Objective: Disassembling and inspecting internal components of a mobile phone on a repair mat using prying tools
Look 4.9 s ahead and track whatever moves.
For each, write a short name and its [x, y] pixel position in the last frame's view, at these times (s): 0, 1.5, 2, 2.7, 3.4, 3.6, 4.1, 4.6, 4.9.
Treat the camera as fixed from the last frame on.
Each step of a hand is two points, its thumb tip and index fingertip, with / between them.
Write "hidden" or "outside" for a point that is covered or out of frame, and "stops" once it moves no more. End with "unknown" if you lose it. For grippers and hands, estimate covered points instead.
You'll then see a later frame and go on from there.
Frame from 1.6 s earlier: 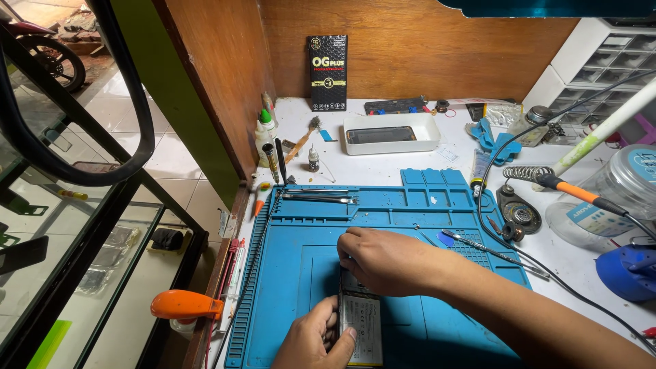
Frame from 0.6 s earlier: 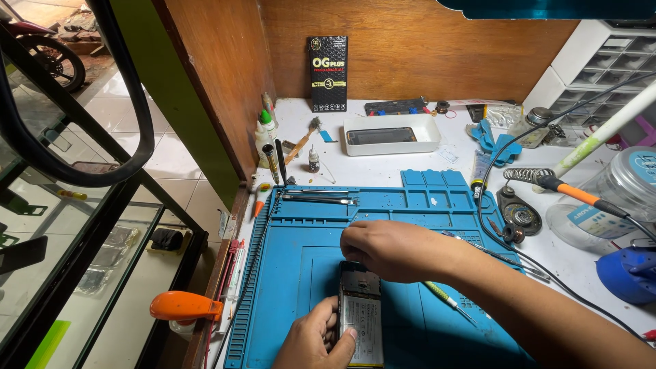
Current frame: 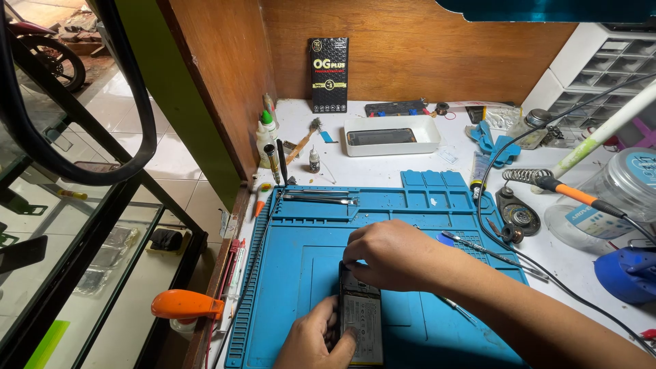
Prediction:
opened phone with exposed battery: [361, 315] [361, 317] [361, 314] [357, 258] [347, 260] [350, 258] [331, 294] stops
left hand: [352, 328]/[361, 312] [358, 327]/[360, 308] [356, 327]/[360, 307] [343, 292]/[354, 263] [359, 267]/[361, 278] [344, 260]/[351, 270] [320, 299]/[319, 287] [314, 305]/[310, 288] [313, 303]/[311, 287]
right hand: [350, 268]/[351, 269] [344, 262]/[358, 266] [353, 253]/[360, 260] [397, 273]/[395, 262] [385, 261]/[386, 256] [384, 256]/[383, 252] [390, 249]/[375, 252] [376, 251]/[377, 249] [371, 246]/[375, 246]

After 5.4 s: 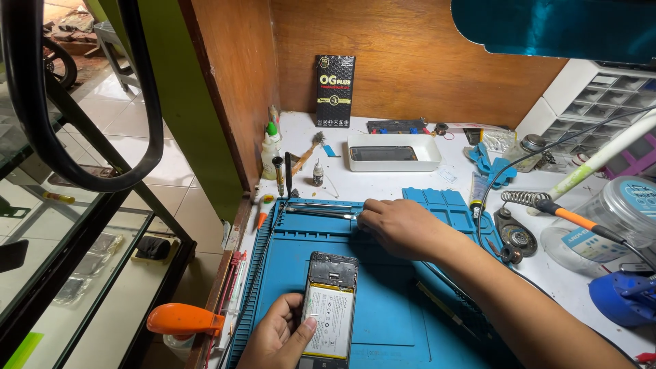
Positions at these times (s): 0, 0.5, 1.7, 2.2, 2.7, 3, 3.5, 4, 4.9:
opened phone with exposed battery: [329, 311] [340, 320] [325, 299] [334, 286] [324, 331] stops
left hand: [316, 321]/[313, 305] [325, 327]/[327, 311] [366, 290]/[371, 279] [342, 254]/[340, 251] [318, 299]/[317, 296] [315, 300]/[314, 300] [315, 300]/[312, 301] [317, 299]/[316, 299] [316, 301]/[318, 297]
right hand: [367, 228]/[369, 226] [366, 296]/[363, 284] [434, 267]/[424, 250] [411, 283]/[408, 275] [403, 279]/[405, 279] [397, 268]/[406, 270] [379, 225]/[370, 225] [349, 260]/[344, 263] [362, 237]/[365, 236]

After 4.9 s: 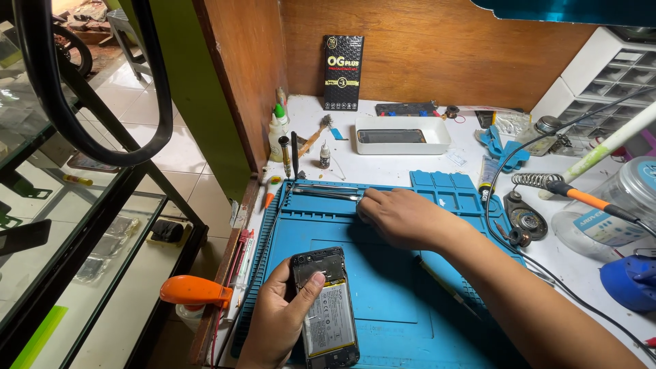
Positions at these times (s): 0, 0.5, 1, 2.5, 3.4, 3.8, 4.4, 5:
opened phone with exposed battery: [326, 307] [326, 306] [303, 308] [297, 308] [368, 285] [374, 284] [384, 288] [388, 291]
left hand: [320, 276]/[322, 273] [317, 274]/[321, 271] [265, 272]/[267, 261] [263, 266]/[278, 276] [348, 243]/[364, 252] [360, 266]/[369, 243] [365, 267]/[361, 228] [366, 266]/[360, 254]
right hand: [366, 218]/[370, 217] [347, 241]/[346, 242] [364, 235]/[345, 233] [398, 211]/[391, 212] [400, 282]/[398, 271] [393, 288]/[392, 239] [401, 290]/[383, 254] [403, 292]/[384, 256]

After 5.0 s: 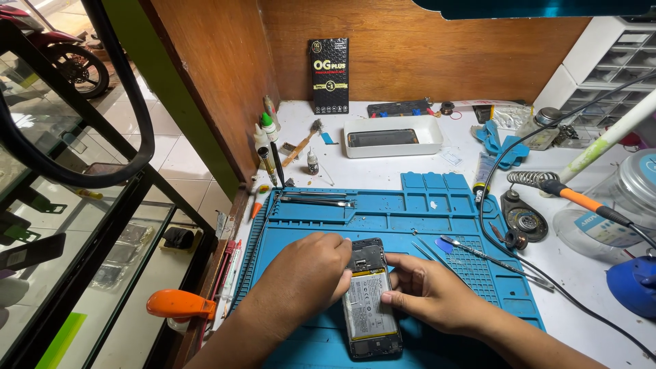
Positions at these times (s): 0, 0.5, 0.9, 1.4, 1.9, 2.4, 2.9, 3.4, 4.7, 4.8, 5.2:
opened phone with exposed battery: [369, 297] [372, 297] [371, 299] [373, 294] [375, 293] [377, 295] [382, 282] [381, 281] [379, 310] [378, 310] [378, 305]
left hand: [347, 272]/[342, 260] [348, 272]/[348, 256] [350, 275]/[348, 255] [360, 279]/[351, 236] [355, 269]/[345, 252] [355, 270]/[346, 253] [372, 281]/[363, 250] [370, 273]/[360, 245] [363, 287]/[355, 264] [361, 288]/[354, 267] [363, 281]/[359, 259]
right hand: [383, 299]/[367, 261] [385, 298]/[370, 260] [384, 300]/[370, 265] [390, 293]/[375, 259] [390, 292]/[376, 261] [389, 293]/[375, 265] [399, 292]/[389, 257] [397, 291]/[389, 258] [408, 287]/[401, 275] [411, 283]/[405, 266] [446, 278]/[448, 271]

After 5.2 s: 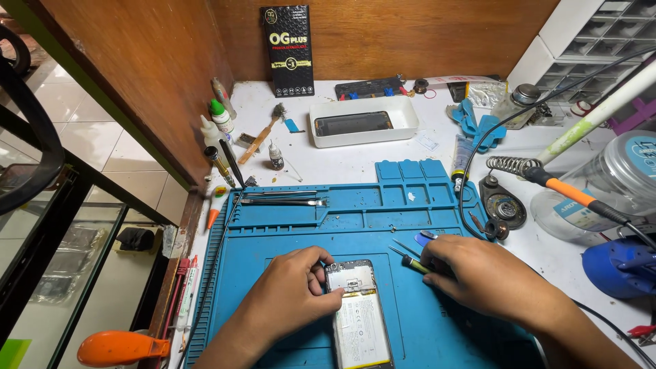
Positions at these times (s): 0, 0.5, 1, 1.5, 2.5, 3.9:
metal tweezers: [407, 251] [414, 257] [399, 284] [393, 289] [391, 288] [395, 264]
right hand: [428, 280]/[430, 271] [423, 274]/[416, 254] [411, 305]/[396, 274] [404, 311]/[395, 284] [417, 318]/[398, 282] [399, 273]/[390, 262]

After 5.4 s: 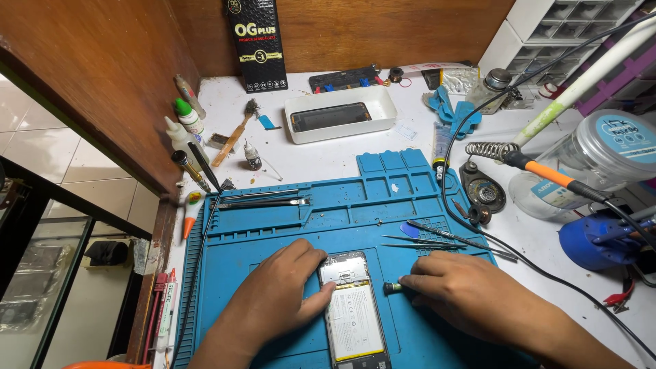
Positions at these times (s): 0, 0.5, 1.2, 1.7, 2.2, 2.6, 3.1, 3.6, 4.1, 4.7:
green precision screwdriver: [400, 288] [384, 228] [381, 230] [379, 234] [375, 241] [380, 234] [380, 235] [380, 240] stops
right hand: [416, 298]/[401, 285] [389, 231]/[387, 213] [385, 237]/[384, 218] [374, 244]/[387, 220] [367, 256]/[375, 227] [387, 233]/[387, 211] [383, 236]/[387, 214] [374, 243]/[384, 226] [382, 244]/[390, 228] [379, 242]/[390, 228]

